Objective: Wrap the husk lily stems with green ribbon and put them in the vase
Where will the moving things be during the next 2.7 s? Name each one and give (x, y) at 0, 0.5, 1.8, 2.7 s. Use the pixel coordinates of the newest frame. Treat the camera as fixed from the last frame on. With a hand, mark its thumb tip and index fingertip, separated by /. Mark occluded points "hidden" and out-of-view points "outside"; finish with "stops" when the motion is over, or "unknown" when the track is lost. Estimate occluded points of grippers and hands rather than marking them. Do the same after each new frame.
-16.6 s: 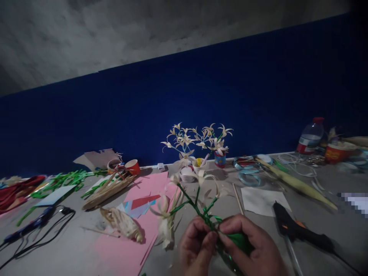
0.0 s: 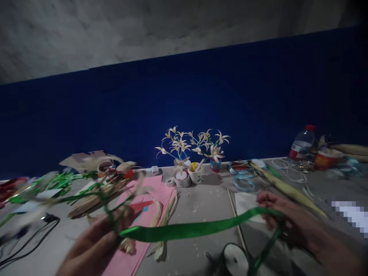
husk lily bunch with green stems: hidden (192, 207) (203, 223) (191, 219)
green satin ribbon: (198, 228) (210, 232) (236, 261) (223, 263)
right hand: (266, 204)/(261, 204) (222, 243)/(216, 224) (218, 254)/(220, 264) (210, 240)/(211, 260)

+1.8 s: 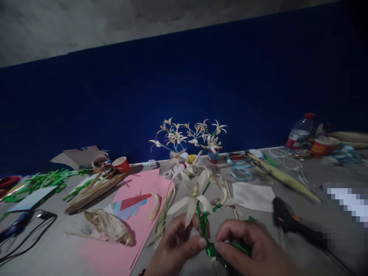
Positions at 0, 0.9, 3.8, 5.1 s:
husk lily bunch with green stems: (200, 215) (188, 211) (186, 210) (189, 229)
green satin ribbon: (233, 248) (220, 252) (210, 255) (234, 260)
left hand: (207, 242)/(204, 233) (202, 236)/(203, 226) (204, 224)/(198, 226) (216, 247)/(206, 233)
right hand: (216, 243)/(218, 253) (208, 231)/(209, 249) (219, 249)/(210, 254) (219, 241)/(232, 242)

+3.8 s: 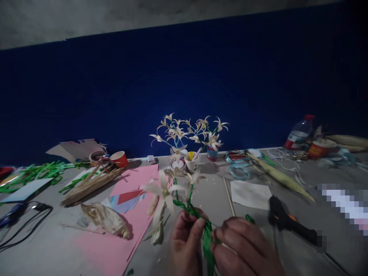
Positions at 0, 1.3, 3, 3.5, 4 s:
husk lily bunch with green stems: (185, 205) (188, 224) (187, 208) (186, 219) (190, 215)
green satin ribbon: (209, 249) (233, 255) (223, 246) (228, 250) (229, 250)
left hand: (204, 219)/(197, 222) (215, 242)/(206, 228) unknown
right hand: (219, 244)/(209, 248) (219, 236)/(230, 237) (214, 236)/(223, 240) (214, 233)/(226, 239) (216, 233)/(222, 239)

